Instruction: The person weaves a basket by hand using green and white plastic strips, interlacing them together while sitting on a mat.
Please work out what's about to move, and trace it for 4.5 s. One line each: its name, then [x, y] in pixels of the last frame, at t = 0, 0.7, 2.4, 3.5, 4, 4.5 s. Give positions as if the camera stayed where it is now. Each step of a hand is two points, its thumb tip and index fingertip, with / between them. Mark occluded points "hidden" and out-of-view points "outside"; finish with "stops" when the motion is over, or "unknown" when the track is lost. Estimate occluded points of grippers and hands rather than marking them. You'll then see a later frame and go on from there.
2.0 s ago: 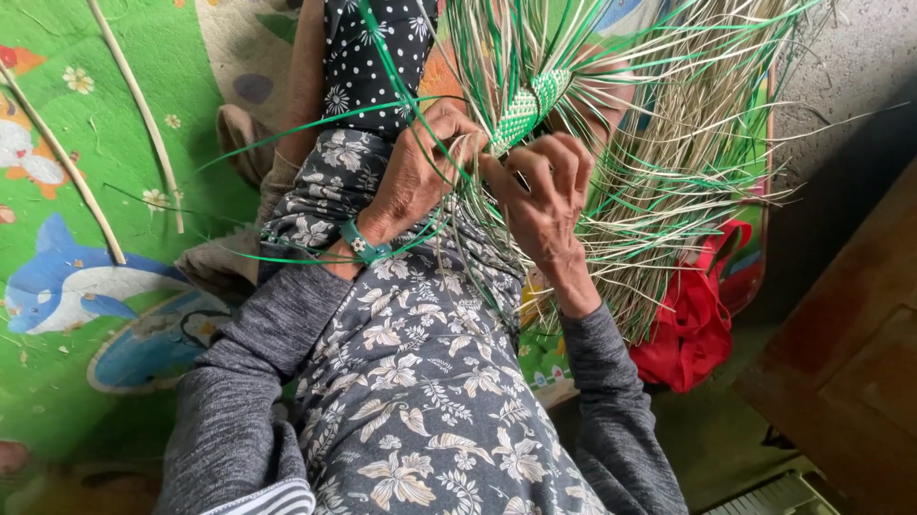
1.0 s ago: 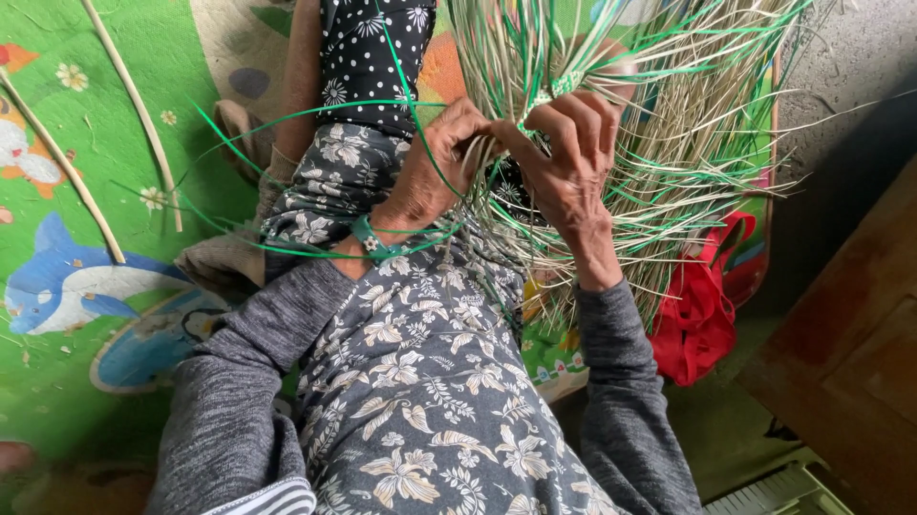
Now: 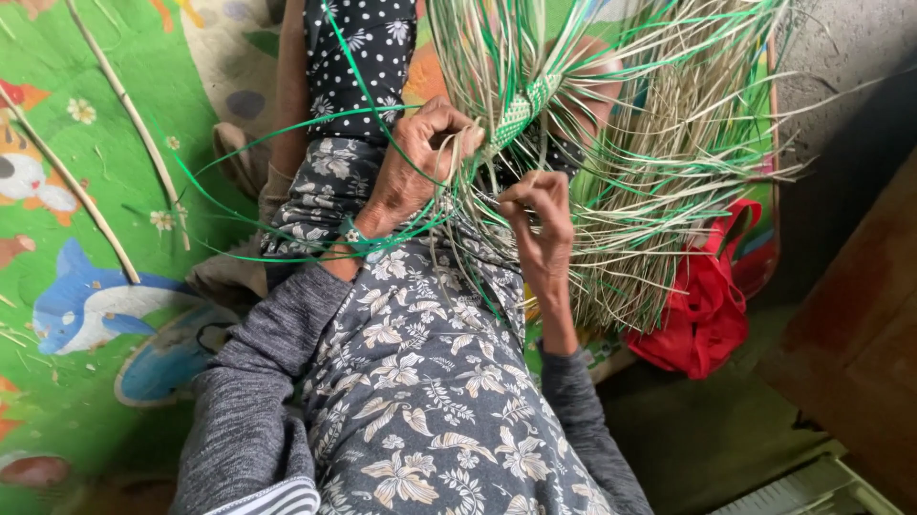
green and white woven basket piece with loose strips: [521, 109] [520, 111] [525, 124] [545, 118] [541, 114] [540, 111]
left hand: [484, 133]/[477, 141] [489, 137]/[478, 142] outside [512, 35]/[459, 8] [500, 157]/[492, 139] [501, 138]/[497, 144]
right hand: [503, 201]/[500, 200] [513, 186]/[507, 185] [583, 228]/[661, 248] [487, 232]/[527, 180] [481, 215]/[525, 158] [473, 215]/[523, 157]

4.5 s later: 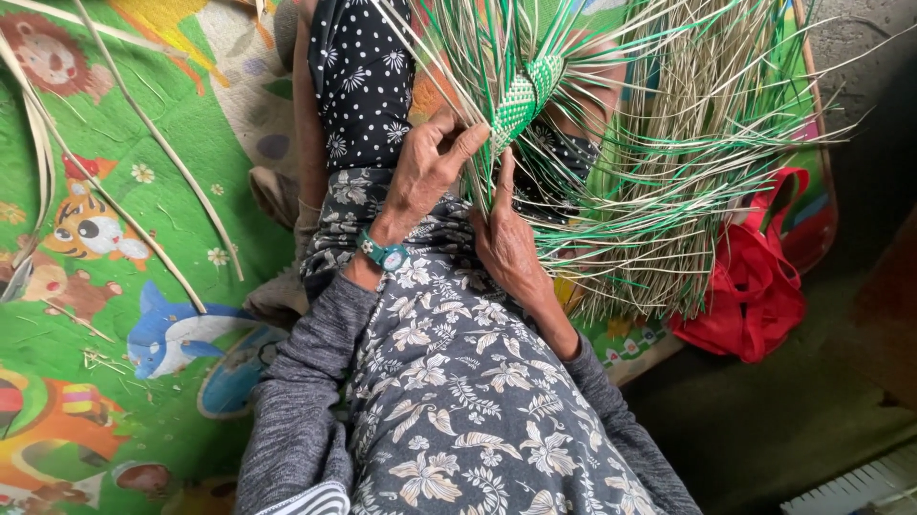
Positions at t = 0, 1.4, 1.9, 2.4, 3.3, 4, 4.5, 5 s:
green and white woven basket piece with loose strips: [521, 97] [487, 88] [495, 85] [466, 90] [454, 79] [427, 97] [439, 74] [427, 72]
left hand: [482, 132]/[482, 138] [463, 129]/[455, 132] [468, 124]/[457, 131] [420, 172]/[411, 149] [417, 125]/[416, 130] [410, 122]/[413, 127] [416, 127]/[413, 127] [416, 129]/[418, 130]
right hand: [470, 213]/[511, 148] [478, 145]/[465, 114] [462, 125]/[471, 129] [427, 219]/[401, 206] [450, 152]/[447, 111] [676, 53]/[640, 30] [425, 134]/[418, 113] [413, 123]/[412, 108]

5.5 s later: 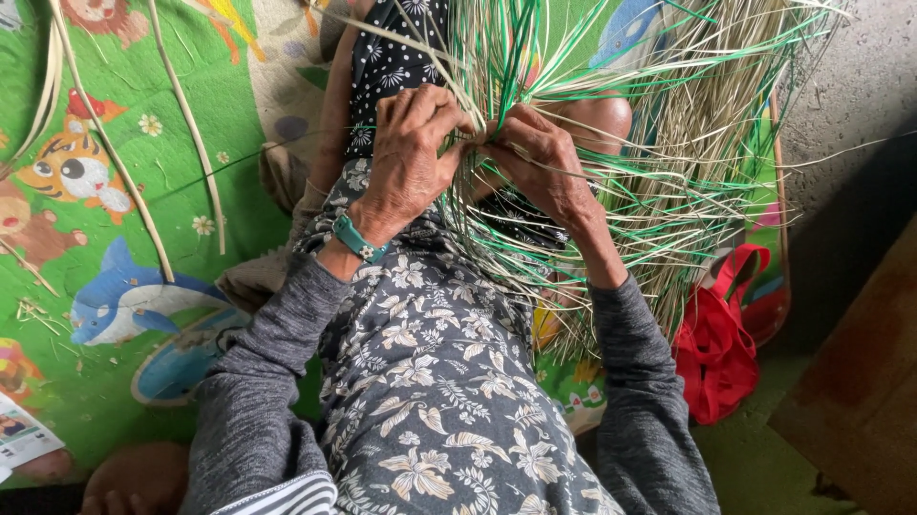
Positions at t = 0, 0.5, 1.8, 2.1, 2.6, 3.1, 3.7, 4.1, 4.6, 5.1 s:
green and white woven basket piece with loose strips: [496, 103] [500, 115] [502, 125] [497, 130] [502, 131] [508, 120] [523, 128] [516, 133] stops
left hand: [471, 133]/[465, 133] [468, 146]/[470, 157] [468, 162]/[470, 165] [464, 150]/[465, 166] [470, 158]/[470, 161] [465, 160]/[473, 167] [486, 175]/[478, 173] [484, 161]/[471, 172] [483, 161]/[477, 173] [481, 163]/[469, 168]
right hand: [477, 148]/[479, 142] [480, 163]/[467, 158] [483, 160]/[483, 156] [477, 177]/[477, 173] [478, 164]/[473, 160] [473, 156]/[484, 146] [475, 152]/[488, 145] [477, 175]/[488, 169] [476, 178]/[487, 171] [484, 171]/[488, 164]

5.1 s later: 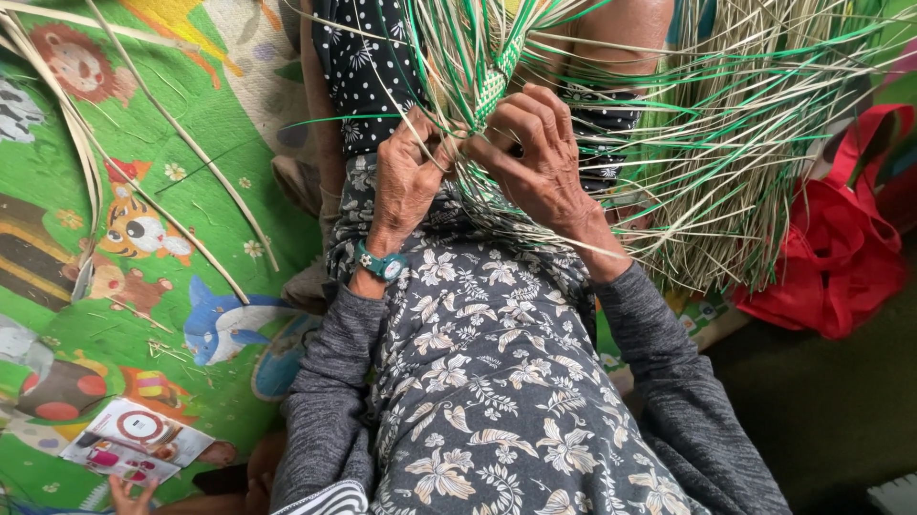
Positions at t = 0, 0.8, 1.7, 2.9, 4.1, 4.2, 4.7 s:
green and white woven basket piece with loose strips: [494, 83] [502, 49] [493, 93] [499, 68] [490, 83] [493, 84] [496, 76]
left hand: [463, 133]/[453, 141] [472, 149]/[464, 139] [469, 137]/[467, 141] [458, 132]/[465, 116] [470, 121]/[473, 125] [475, 125]/[477, 128] [479, 119]/[468, 124]
right hand: [470, 141]/[469, 134] [450, 119]/[462, 103] [491, 144]/[486, 142] [476, 114]/[479, 125] [484, 150]/[471, 135] [480, 154]/[470, 129] [466, 161]/[471, 102]

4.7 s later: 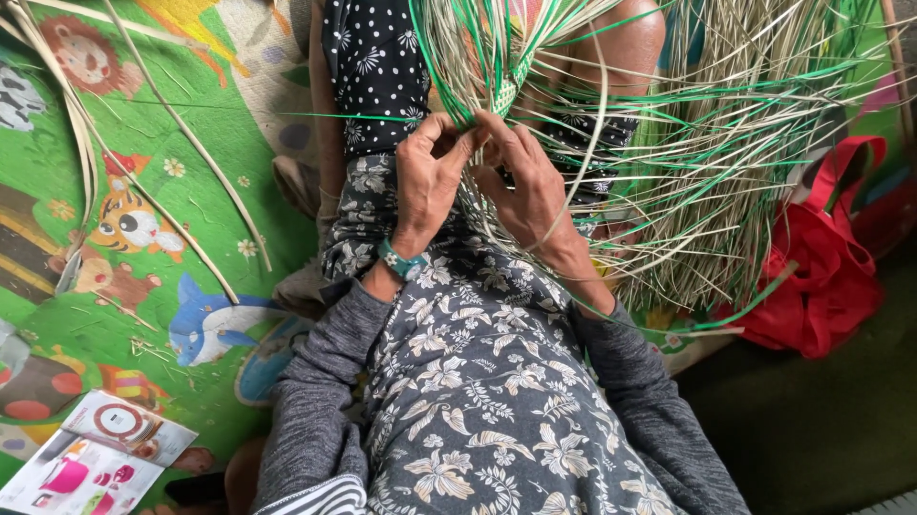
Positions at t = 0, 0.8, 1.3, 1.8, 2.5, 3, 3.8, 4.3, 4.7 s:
green and white woven basket piece with loose strips: [506, 89] [498, 92] [490, 98] [493, 100] [492, 92] [487, 91] [482, 95] [479, 98] [481, 110]
left hand: [488, 128]/[477, 133] [485, 131]/[476, 128] [473, 131]/[457, 129] [474, 133]/[462, 130] [475, 134]/[466, 129] [473, 130]/[465, 126] [466, 128]/[456, 123] [458, 135]/[445, 135] [467, 123]/[451, 145]
right hand: [472, 168]/[482, 112] [458, 178]/[479, 115] [464, 171]/[487, 149] [453, 180]/[485, 140] [468, 158]/[474, 115] [456, 162]/[474, 115] [459, 157]/[464, 122] [451, 158]/[466, 151] [485, 171]/[477, 186]

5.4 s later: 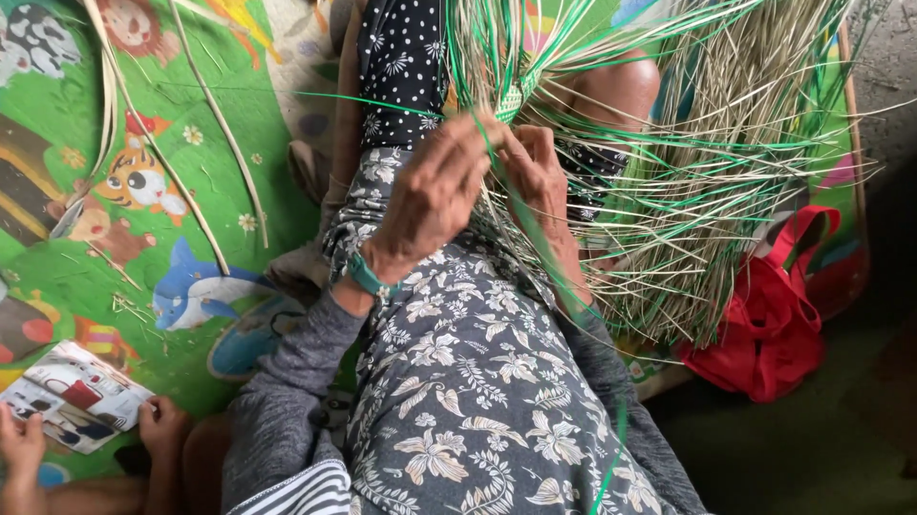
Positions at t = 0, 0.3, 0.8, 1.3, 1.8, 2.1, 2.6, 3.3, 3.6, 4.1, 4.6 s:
green and white woven basket piece with loose strips: [513, 97] [505, 106] [506, 108] [501, 112] [509, 99] [510, 92] [511, 90] [504, 104] [506, 110] [508, 103] [503, 112]
left hand: [484, 163]/[491, 141] [458, 142]/[440, 151] [472, 137]/[467, 152] [471, 142]/[470, 148] [469, 144]/[474, 148] [472, 145]/[476, 148] [473, 144]/[478, 143] [484, 155]/[483, 150] [475, 149]/[478, 154] [471, 152]/[474, 155] [465, 149]/[468, 150]
right hand: [507, 155]/[493, 121] [508, 153]/[491, 124] [509, 156]/[490, 129] [505, 184]/[499, 170] [476, 158]/[472, 147] [492, 151]/[476, 143] [479, 134]/[489, 135] [489, 148]/[487, 144] [485, 160]/[472, 156] [478, 147]/[482, 139] [482, 166]/[465, 164]

